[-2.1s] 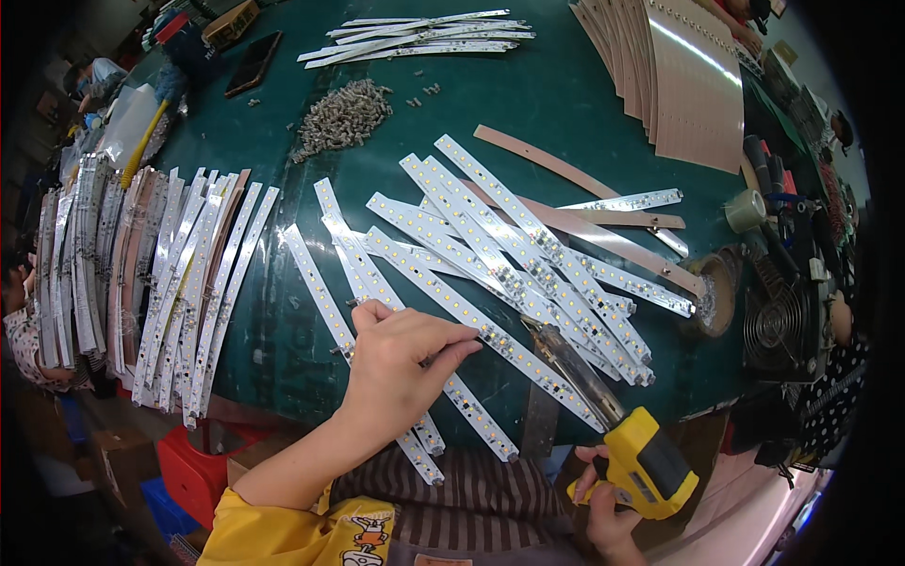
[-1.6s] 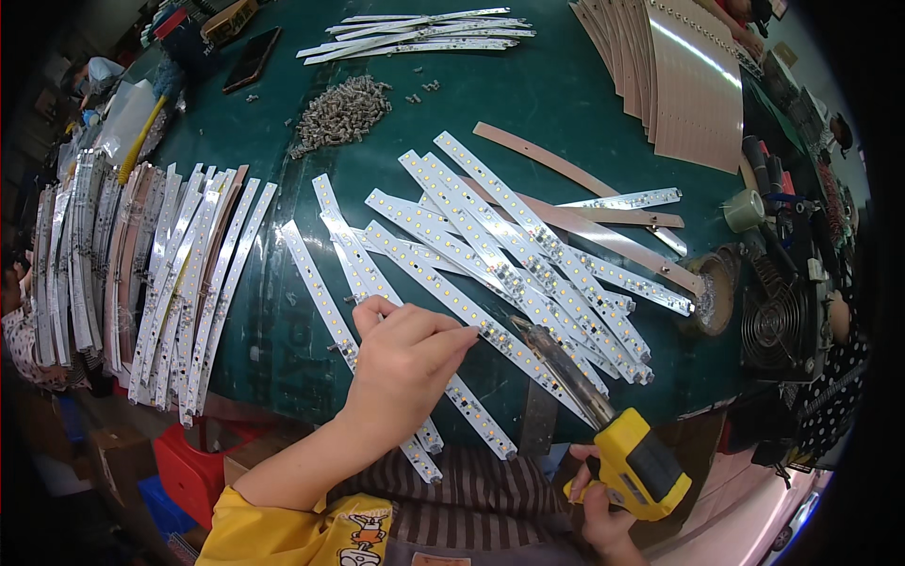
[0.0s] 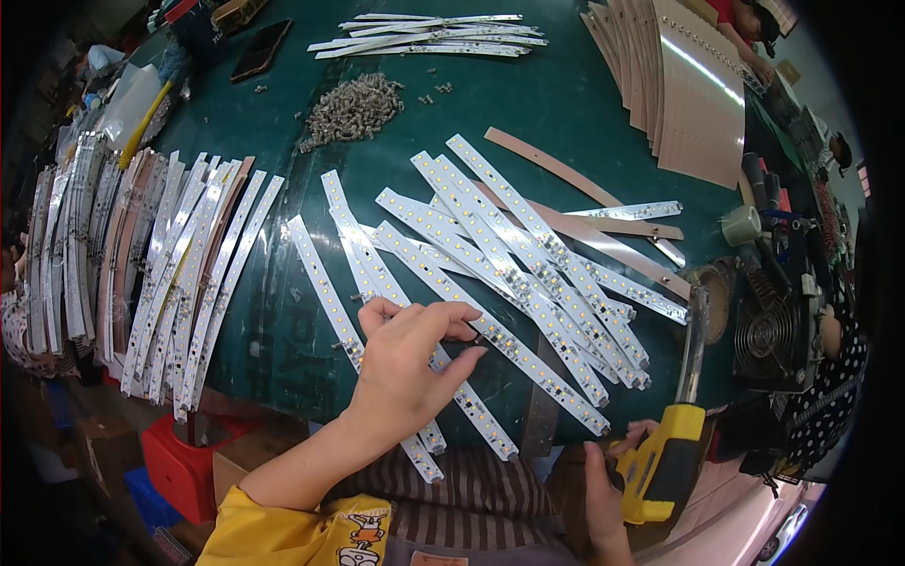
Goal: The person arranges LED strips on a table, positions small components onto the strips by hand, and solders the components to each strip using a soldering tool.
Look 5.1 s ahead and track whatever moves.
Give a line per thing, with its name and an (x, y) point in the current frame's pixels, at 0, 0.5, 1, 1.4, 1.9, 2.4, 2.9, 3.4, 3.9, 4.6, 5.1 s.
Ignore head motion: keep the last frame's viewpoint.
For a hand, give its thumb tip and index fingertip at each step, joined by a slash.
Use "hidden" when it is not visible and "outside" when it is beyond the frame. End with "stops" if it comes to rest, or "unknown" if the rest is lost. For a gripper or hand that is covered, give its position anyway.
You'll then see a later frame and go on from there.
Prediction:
yellow soldering gun: (674, 441) (658, 454) (632, 459) (699, 458) (694, 448) (694, 444) (644, 449) (647, 448) (644, 453) (638, 458) (602, 465)
white LED strip: (493, 330) (476, 334) (462, 338) (464, 356) stops
white LED strip: (509, 269) (509, 269) (515, 276) (507, 332) (498, 333) (498, 333) (500, 342) (504, 346) (505, 344) (504, 344) (505, 335)
small grey component: hidden hidden hidden hidden hidden (428, 105) (480, 232) (502, 348) (494, 344) stops
left hand: (471, 352)/(472, 316) (454, 274)/(468, 256) (486, 268)/(497, 256) (468, 331)/(490, 313) (440, 144)/(447, 135) (421, 108)/(415, 102) (464, 241)/(473, 229) (487, 356)/(492, 343) (479, 358)/(483, 346) (474, 358)/(486, 347) (476, 353)/(476, 324)
right hand: (597, 447)/(637, 426) (565, 471)/(607, 447) (520, 489)/(583, 450) (591, 471)/(659, 437) (603, 462)/(640, 435) (617, 465)/(663, 435) (555, 469)/(617, 428) (575, 459)/(602, 438) (573, 455)/(595, 442) (573, 464)/(604, 446) (568, 498)/(572, 465)

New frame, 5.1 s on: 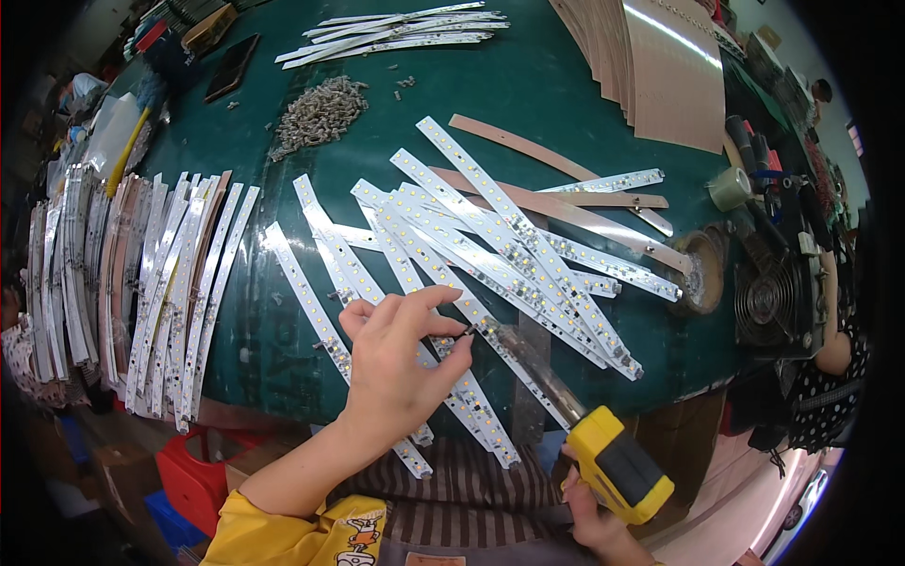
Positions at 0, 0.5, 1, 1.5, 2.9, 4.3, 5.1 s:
yellow soldering gun: (604, 447) (599, 449) (635, 445) (629, 424) (666, 381) (687, 413) (616, 407)
white LED strip: (481, 320) (481, 320) (481, 320) (474, 317) (443, 352) stops
small grey component: hidden hidden hidden hidden (426, 130) (472, 277) (468, 281)
left hand: (457, 342)/(452, 313) (460, 343)/(457, 303) (460, 342)/(456, 308) (459, 354)/(461, 313) (414, 143)/(412, 133) (461, 286)/(458, 278) (453, 296)/(452, 285)
right hand: (571, 484)/(573, 450) (570, 481)/(571, 463) (590, 477)/(598, 445) (573, 439)/(615, 416) (605, 410)/(654, 384) (616, 439)/(657, 406) (585, 445)/(590, 415)

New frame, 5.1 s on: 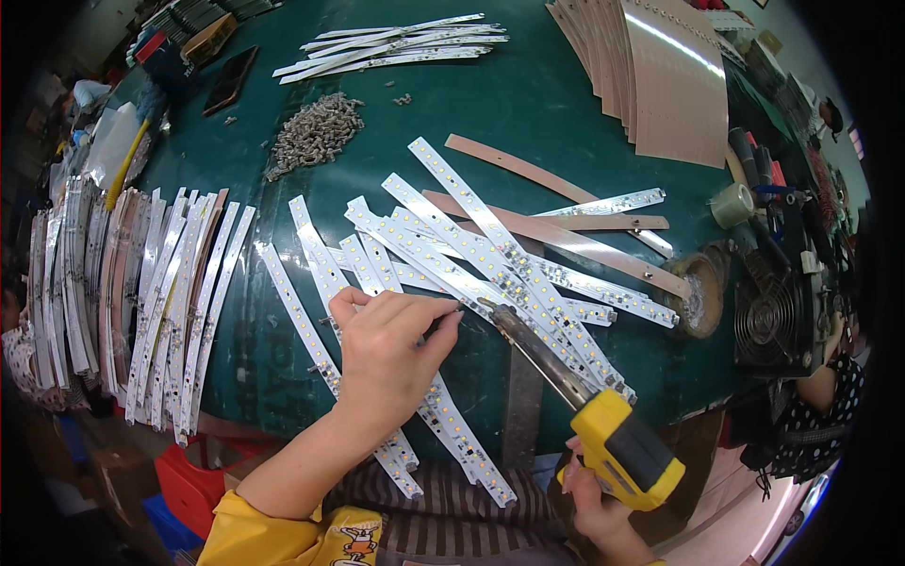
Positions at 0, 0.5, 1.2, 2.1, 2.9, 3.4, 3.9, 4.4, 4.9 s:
yellow soldering gun: (611, 430) (600, 418) (686, 381) (697, 367) (661, 400) (651, 411) (659, 419) (661, 423) (654, 439)
white LED strip: (478, 297) (478, 297) (478, 297) (476, 298) (444, 348) (447, 368) stops
small grey component: hidden hidden hidden hidden hidden hidden (411, 101) (456, 234) (470, 329)
left hand: (448, 321)/(446, 311) (453, 321)/(452, 310) (455, 323)/(451, 310) (430, 304)/(449, 288) (401, 349)/(424, 330) (379, 308)/(395, 295) (409, 111)/(397, 102) (443, 251)/(447, 232) (458, 342)/(458, 334)
right hand: (579, 466)/(584, 437) (573, 457)/(590, 417) (605, 424)/(670, 389) (626, 402)/(674, 380) (589, 438)/(640, 404) (579, 450)/(634, 411) (600, 440)/(629, 434) (599, 455)/(637, 422) (590, 467)/(624, 435)

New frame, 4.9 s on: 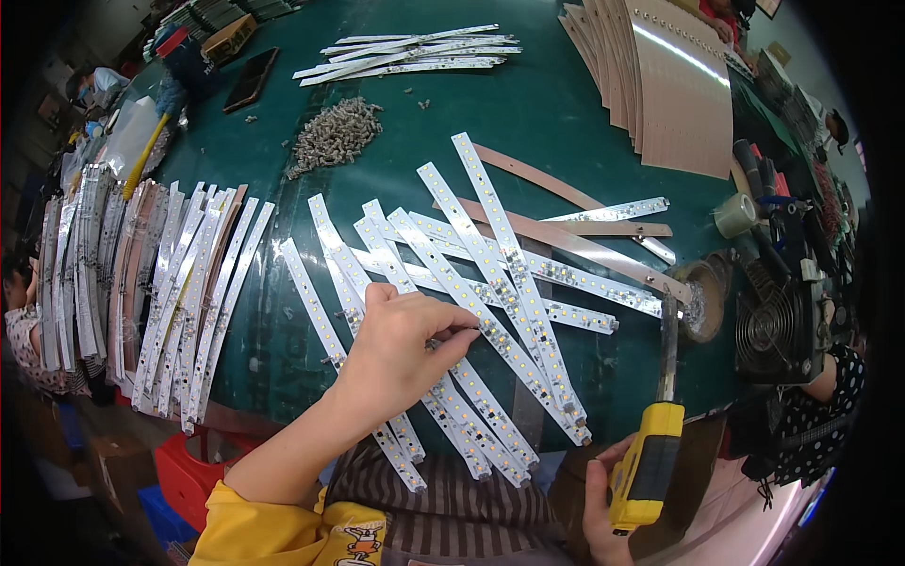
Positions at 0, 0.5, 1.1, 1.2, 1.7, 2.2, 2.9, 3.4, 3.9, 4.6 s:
yellow soldering gun: (655, 441) (651, 441) (633, 443) (629, 444) (605, 449) (591, 444) (607, 443) (640, 440) (646, 433) (610, 469)
white LED strip: (492, 328) (492, 328) (492, 328) (492, 328) (492, 328) (492, 328) (492, 328) (492, 328) (478, 321) (456, 341)
left hand: (468, 339)/(467, 331) (470, 339)/(466, 333) (466, 337)/(462, 330) (467, 336)/(461, 331) (463, 334)/(457, 331) (463, 333)/(461, 334) (463, 341)/(462, 330) (461, 343)/(461, 331) (411, 301)/(405, 285) (427, 113)/(419, 107)
right hand: (591, 468)/(625, 437) (591, 468)/(624, 437) (602, 477)/(598, 447) (598, 479)/(594, 449) (575, 482)/(582, 449) (566, 479)/(571, 451) (576, 482)/(585, 452) (585, 469)/(606, 440) (582, 448)/(612, 438) (530, 482)/(556, 463)

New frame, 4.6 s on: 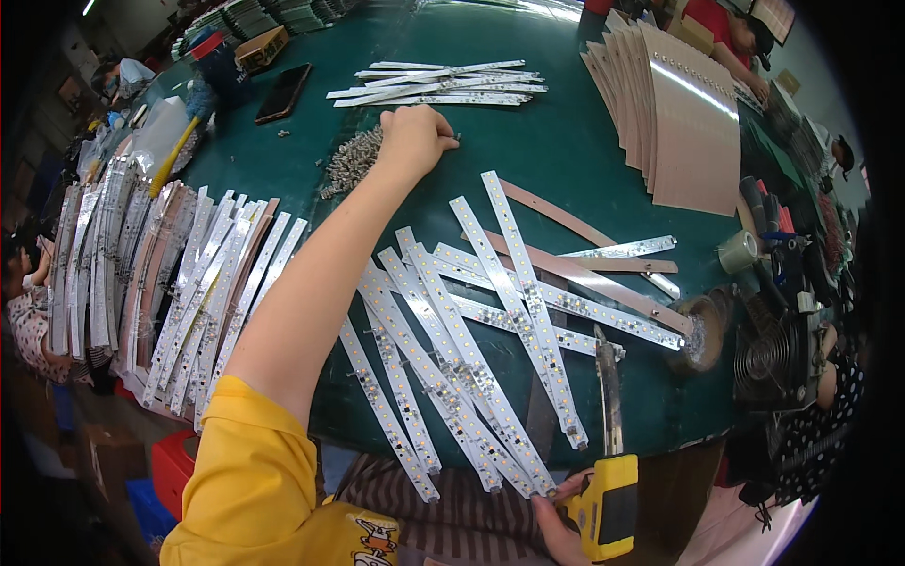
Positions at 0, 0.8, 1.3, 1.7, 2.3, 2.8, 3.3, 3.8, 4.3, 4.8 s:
yellow soldering gun: (611, 488) (648, 362) (596, 342) (604, 389) (604, 391) (605, 389) (631, 419) (614, 422) (615, 422) (635, 426)
white LED strip: (474, 364) (484, 390) stops
white LED strip: (498, 318) (498, 318) (495, 321) (496, 337) stops
small grey component: (457, 137) (482, 333) (475, 323) (481, 335) (477, 339) (489, 340) stops
left hand: (454, 144)/(447, 138) (470, 345)/(475, 333) (465, 333)/(468, 320) (470, 346)/(472, 335) (467, 351)/(471, 338) (475, 355)/(483, 341) (476, 355)/(479, 313) (475, 354)/(466, 292) stops
right hand: (534, 499)/(560, 481) (616, 398)/(654, 371) (593, 382)/(622, 344) (590, 423)/(625, 391) (587, 427)/(623, 396) (587, 429)/(623, 393) (596, 460)/(614, 432) (595, 464)/(612, 431) (589, 468)/(611, 432) (571, 469)/(614, 434)

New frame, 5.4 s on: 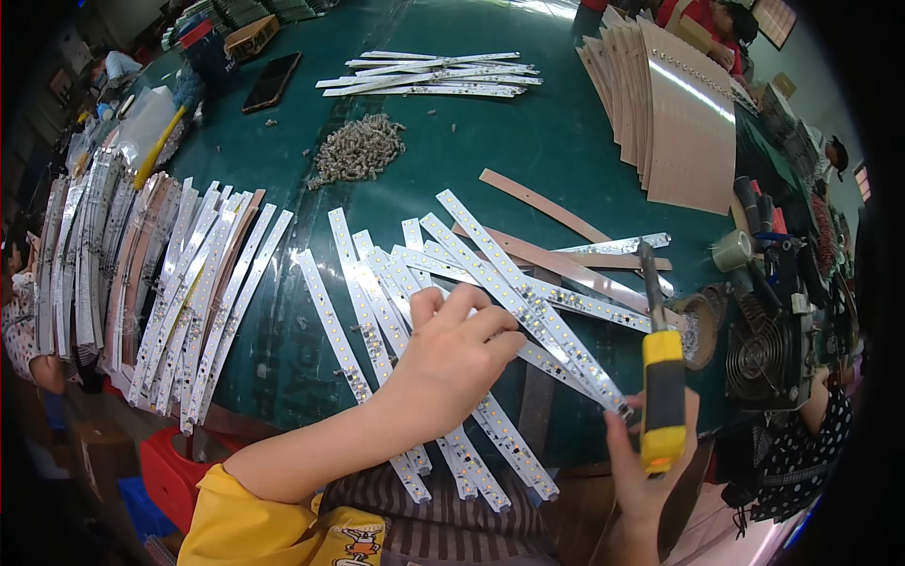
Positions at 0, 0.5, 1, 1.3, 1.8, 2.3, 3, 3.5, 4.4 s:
yellow soldering gun: (663, 372) (662, 383) (643, 400) (650, 397) (644, 391) (656, 422) (638, 438) (629, 441) (617, 433)
white LED strip: (509, 337) (512, 361) (502, 372) (499, 364) stops
small grey component: hidden hidden hidden hidden (441, 123) (507, 330) stops
left hand: (500, 360)/(516, 344) (474, 370)/(521, 350) (476, 376)/(506, 364) (457, 149)/(448, 140) (436, 129)/(429, 123) (496, 345)/(497, 333) (501, 342)/(500, 333) (495, 336)/(493, 329) (490, 335)/(489, 330)
right hand: (618, 416)/(652, 390) (613, 426)/(651, 398) (596, 443)/(634, 415) (601, 439)/(641, 413) (594, 436)/(639, 403) (594, 460)/(634, 427) (594, 467)/(608, 446) (594, 474)/(615, 440) (593, 471)/(613, 438)

